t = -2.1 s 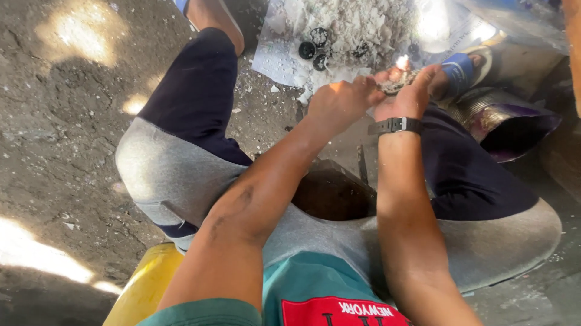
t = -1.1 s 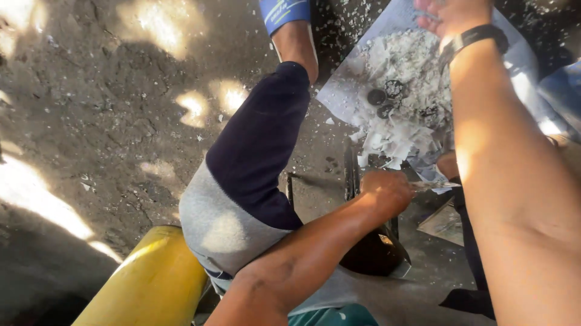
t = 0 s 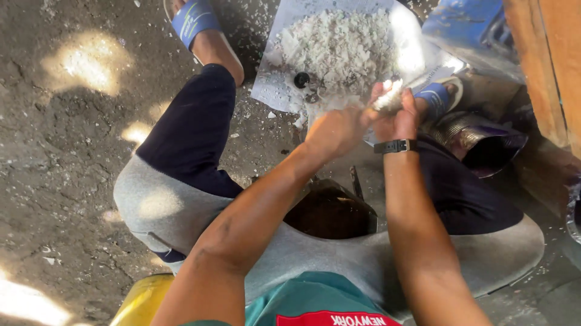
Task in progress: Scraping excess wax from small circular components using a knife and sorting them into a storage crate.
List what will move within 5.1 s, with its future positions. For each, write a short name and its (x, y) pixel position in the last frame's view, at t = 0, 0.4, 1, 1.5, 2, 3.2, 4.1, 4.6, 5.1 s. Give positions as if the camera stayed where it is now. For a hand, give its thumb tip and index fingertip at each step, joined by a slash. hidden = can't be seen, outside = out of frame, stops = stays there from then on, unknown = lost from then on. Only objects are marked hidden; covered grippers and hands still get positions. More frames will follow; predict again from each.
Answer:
knife with yellow handle: (386, 101) (394, 116) (388, 113) (380, 102) (378, 85) (384, 93) (386, 97) (387, 91) (387, 87)
small round black waxy component: (391, 98) (401, 107) (393, 108) (391, 108) (390, 104) (387, 100) stops
left hand: (363, 120)/(352, 111) (386, 126)/(367, 129) (382, 123)/(369, 120) (376, 110)/(364, 123) (367, 95)/(351, 110) (373, 106)/(357, 114) (375, 104)/(360, 116) (371, 100)/(360, 118) (369, 97)/(357, 112)
right hand: (406, 84)/(391, 88) (431, 94)/(396, 84) (437, 85)/(406, 83) (409, 94)/(385, 87) (395, 96)/(390, 84) (377, 106)/(378, 86) (385, 103)/(392, 95) (390, 102)/(397, 93) (388, 96)/(392, 85)

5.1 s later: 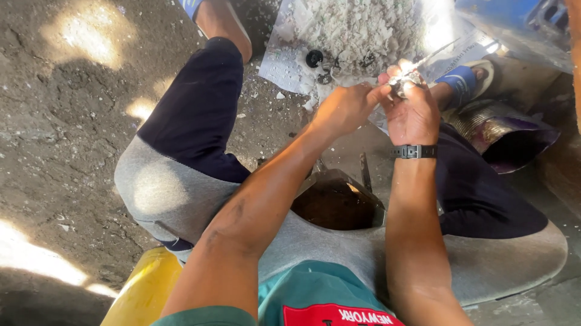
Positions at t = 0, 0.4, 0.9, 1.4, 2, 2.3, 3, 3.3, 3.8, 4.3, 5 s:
knife with yellow handle: (406, 72) (390, 73) (352, 120) (356, 136) (389, 106) (412, 84) (393, 103) (396, 104) (403, 88) (422, 78) (444, 48)
small round black waxy component: (406, 84) (412, 77) (389, 26) hidden hidden hidden hidden hidden hidden hidden hidden
small round black waxy component: (314, 58) (314, 58) (314, 58) (314, 58) (384, 43) (427, 87) (408, 93) (404, 98) (398, 111) hidden hidden
left hand: (384, 85)/(370, 99) (381, 83)/(370, 99) (339, 123)/(332, 134) (336, 148)/(333, 156) (326, 121)/(325, 124) (394, 100)/(373, 101) (392, 114)/(378, 119) (378, 110)/(366, 115) (352, 111)/(357, 108) (411, 101)/(377, 95) (422, 83)/(400, 83)
right hand: (406, 82)/(412, 70) (431, 76)/(404, 66) (397, 26)/(385, 23) (310, 35)/(316, 31) (387, 36)/(384, 26) (454, 69)/(429, 66) (446, 84)/(414, 78) (428, 84)/(422, 85) (389, 108)/(390, 104) (393, 134)/(392, 134) (418, 101)/(403, 95)

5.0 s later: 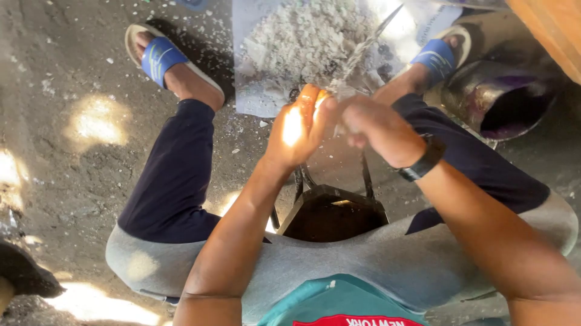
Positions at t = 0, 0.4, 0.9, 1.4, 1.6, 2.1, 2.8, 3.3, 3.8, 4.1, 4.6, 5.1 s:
knife with yellow handle: (352, 62) (392, 82) (407, 98) (398, 99) (401, 95) (386, 86) (363, 82) (339, 91) (361, 87) (367, 82) (365, 76) (370, 82)
small round black waxy component: hidden (379, 93) (386, 108) (362, 118) (367, 117) (357, 108) (350, 89) (371, 102) (357, 95) (357, 99) (369, 91) (373, 87)
left hand: (339, 102)/(329, 102) (357, 136)/(353, 127) (367, 157)/(374, 130) (358, 155)/(369, 131) (362, 152)/(368, 130) (362, 132)/(356, 119) (352, 112)/(335, 106) (303, 122)/(329, 104) (341, 113)/(350, 114) (352, 110)/(342, 114) (344, 108)/(342, 103) (360, 107)/(358, 124)
right hand: (354, 112)/(341, 109) (414, 77)/(366, 79) (458, 85)/(381, 82) (433, 116)/(358, 95) (430, 110)/(367, 102) (404, 86)/(358, 97) (368, 56)/(364, 67) (379, 69)/(380, 96) (361, 93)/(348, 76) (360, 88)/(367, 95) (377, 71)/(379, 87) (390, 69)/(361, 73)

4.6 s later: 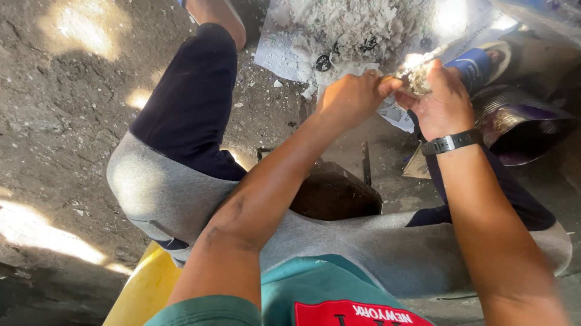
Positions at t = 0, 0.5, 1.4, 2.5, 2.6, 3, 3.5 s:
knife with yellow handle: (419, 63) (436, 69) (405, 50) hidden hidden hidden (396, 217)
small round black waxy component: (422, 80) (436, 75) (415, 59) hidden hidden hidden hidden
small round black waxy component: (323, 63) (323, 63) (323, 63) hidden hidden (380, 64) (436, 185)
left hand: (387, 91)/(382, 86) (420, 92)/(400, 111) (387, 82)/(376, 92) (336, 146)/(335, 153) (334, 148)/(330, 156) (323, 125)/(320, 131) (374, 242)/(349, 216)
right hand: (439, 61)/(433, 78) (466, 60)/(423, 58) (424, 58)/(407, 50) (317, 68)/(313, 51) (319, 66)/(317, 54) (380, 61)/(383, 53) (462, 177)/(451, 164)

